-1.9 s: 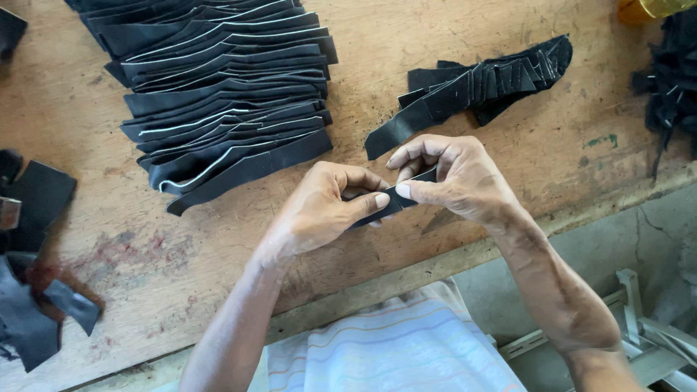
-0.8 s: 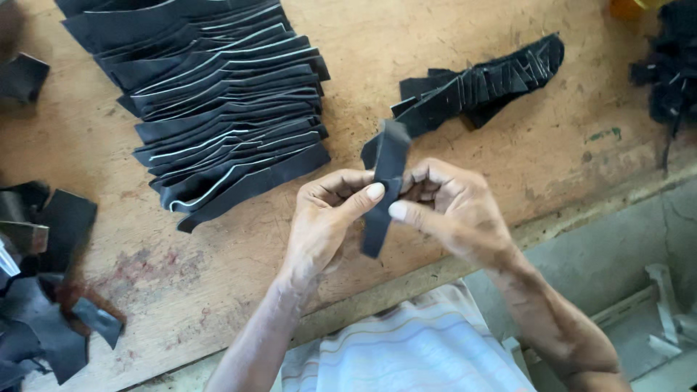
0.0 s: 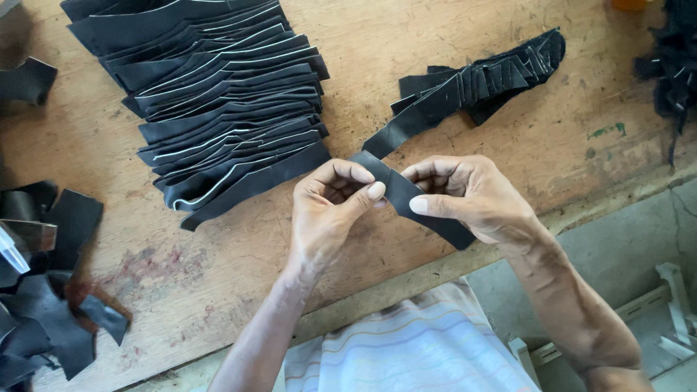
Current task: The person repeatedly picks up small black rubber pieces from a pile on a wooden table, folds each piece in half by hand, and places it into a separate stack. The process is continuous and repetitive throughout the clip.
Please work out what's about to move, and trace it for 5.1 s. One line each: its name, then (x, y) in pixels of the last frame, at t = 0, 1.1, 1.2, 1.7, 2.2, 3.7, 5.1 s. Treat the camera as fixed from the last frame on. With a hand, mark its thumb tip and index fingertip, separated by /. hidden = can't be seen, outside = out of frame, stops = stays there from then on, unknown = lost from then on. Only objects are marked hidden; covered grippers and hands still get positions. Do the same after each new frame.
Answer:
left hand: (380, 189)/(372, 172) (386, 188)/(377, 156) (383, 188)/(377, 157) (389, 189)/(378, 154) (384, 188)/(371, 152) (377, 179)/(373, 149) (377, 179)/(379, 167)
right hand: (414, 202)/(399, 182) (401, 191)/(404, 187) (400, 192)/(404, 186) (399, 189)/(402, 190) (395, 187)/(398, 188) (404, 185)/(398, 182) (409, 202)/(402, 193)

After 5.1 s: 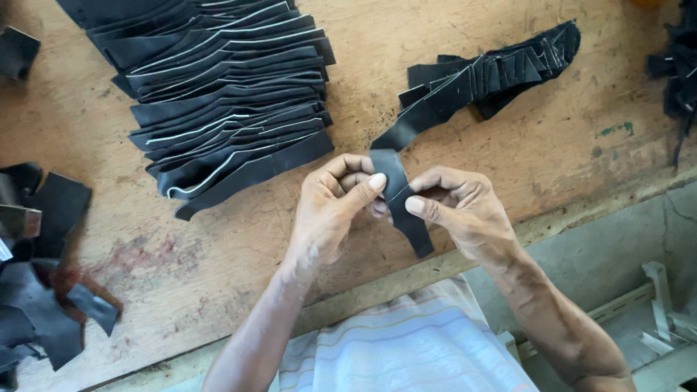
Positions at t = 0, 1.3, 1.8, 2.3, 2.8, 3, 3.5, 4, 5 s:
black rubber strip with seam: (401, 203) (269, 186) (274, 169) (185, 100) stops
long black rubber piece: (404, 127) (404, 127) (404, 127) (445, 108) (480, 92) (480, 106) (431, 194) (339, 207) (223, 159)
left hand: (378, 178)/(381, 164) (225, 222)/(215, 199) (269, 205)/(255, 171) (434, 146)/(473, 86) (469, 82)/(473, 74) (464, 105)/(462, 97) (440, 188)/(438, 167) (353, 207)/(338, 190) (223, 145)/(215, 147)
right hand: (411, 202)/(404, 193) (329, 183)/(314, 173) (376, 144)/(365, 128) (512, 83)/(521, 55) (508, 88)/(536, 53) (507, 94)/(533, 52) (465, 135)/(464, 119) (385, 186)/(378, 162) (254, 96)/(214, 65)

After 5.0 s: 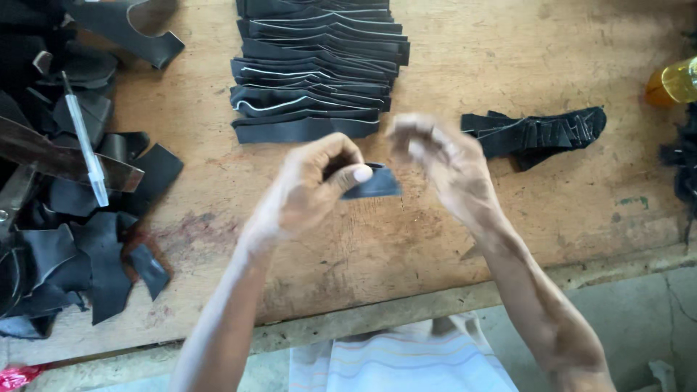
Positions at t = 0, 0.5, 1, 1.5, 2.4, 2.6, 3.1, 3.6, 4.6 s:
long black rubber piece: (363, 183) (389, 218) (387, 217) (390, 229) (410, 226) stops
short black rubber piece: hidden (435, 214) (462, 203) (460, 198) stops
left hand: (368, 173)/(358, 174) (404, 216)/(407, 196) (404, 210)/(401, 208) (414, 215)/(421, 209) (427, 213)/(432, 205) (429, 212)/(434, 204) (433, 212)/(437, 205) (431, 213)/(436, 205) (428, 209)/(433, 203)
right hand: (397, 143)/(382, 119) (431, 212)/(437, 203) (470, 204)/(458, 193) (455, 211)/(453, 182) (450, 202)/(448, 188) (450, 202)/(449, 189) (448, 203)/(449, 189) (447, 204)/(446, 190) (443, 202)/(442, 192)

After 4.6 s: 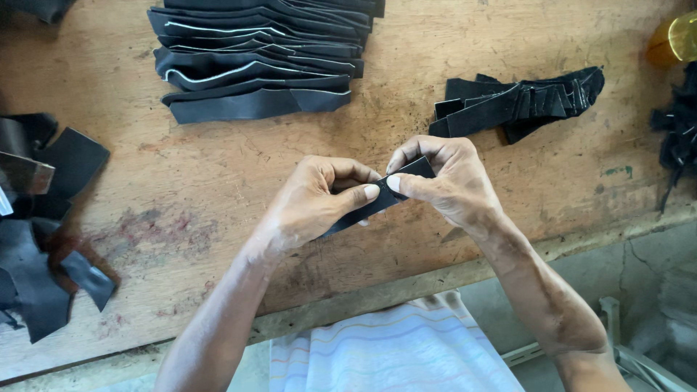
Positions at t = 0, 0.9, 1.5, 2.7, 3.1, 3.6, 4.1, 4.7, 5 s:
long black rubber piece: (358, 210) (359, 203) (419, 210) (414, 193) (408, 190) stops
short black rubber piece: (411, 174) (396, 142) (377, 160) (367, 153) (364, 152) (362, 146) (364, 148) stops
left hand: (375, 191)/(383, 183) (367, 170)/(371, 162) (393, 184)/(386, 140) (379, 167)/(375, 141) (377, 163)/(372, 140) (375, 157)/(370, 132) (377, 158)/(374, 134) stops
right hand: (393, 182)/(392, 171) (386, 184)/(383, 161) (406, 178)/(400, 181) (400, 174)/(393, 166) (395, 170)/(389, 166) (396, 158)/(390, 154) (400, 159)/(393, 155) (398, 158)/(392, 153) (396, 165)/(392, 158)

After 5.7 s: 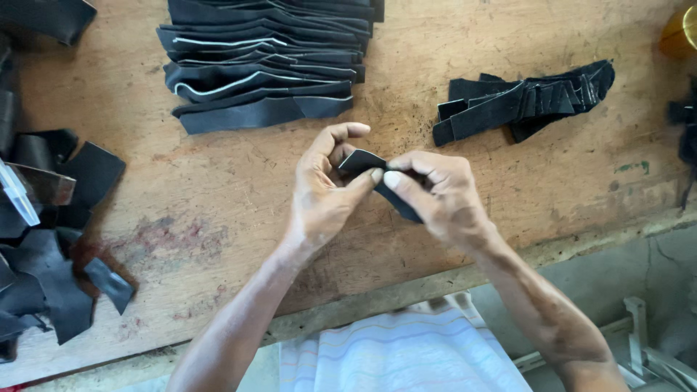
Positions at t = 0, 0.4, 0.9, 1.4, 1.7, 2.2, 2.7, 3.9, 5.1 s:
long black rubber piece: (402, 199) (414, 201) (407, 199) (405, 205) (401, 217) (386, 197) (308, 170) (262, 125) (262, 125)
short black rubber piece: (362, 161) (369, 157) (371, 140) (397, 142) (385, 155) (406, 132) (368, 157) (355, 113) (355, 113)
angled black rubber piece: (468, 122) (468, 122) (468, 122) (468, 122) (468, 122) (468, 122) (468, 122) (468, 122) (476, 158)
left hand: (381, 171)/(367, 126) (381, 168)/(367, 121) (376, 166)/(353, 110) (354, 146)/(361, 118) (388, 189)/(385, 137) (384, 190)/(392, 155) (305, 185)/(304, 154) (349, 164)/(347, 136) (463, 140)/(482, 114)
right hand: (389, 176)/(383, 172) (406, 176)/(395, 178) (411, 165)/(397, 167) (408, 161)/(414, 133) (411, 176)/(395, 153) (425, 158)/(423, 120) (377, 160)/(374, 148) (406, 177)/(419, 142) (557, 116)/(556, 103)

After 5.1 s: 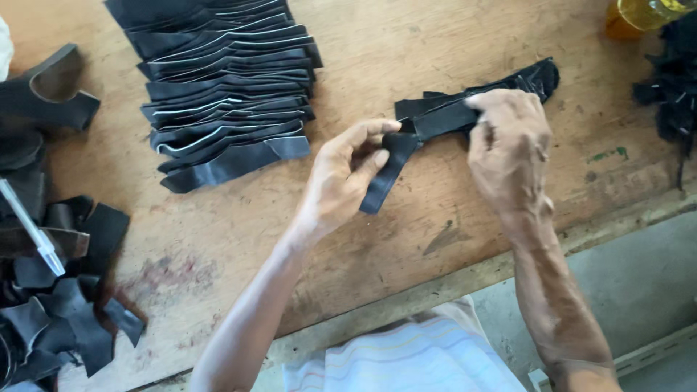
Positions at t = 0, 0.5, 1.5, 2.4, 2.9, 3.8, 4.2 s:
angled black rubber piece: (388, 172) (363, 202) (335, 218) (365, 218) (367, 216) stops
slant-cut black rubber piece: (446, 119) (396, 186) (427, 179) (425, 199) (422, 201) (421, 199) (417, 199)
left hand: (388, 156)/(397, 130) (359, 184)/(351, 169) (342, 206)/(348, 190) (374, 216)/(368, 155) (377, 215)/(367, 152) (376, 213)/(368, 151) (375, 206)/(373, 155)
right hand: (485, 118)/(477, 107) (386, 187)/(380, 177) (420, 182)/(417, 168) (408, 205)/(407, 189) (408, 207)/(407, 192) (405, 206)/(403, 191) (403, 204)/(400, 191)

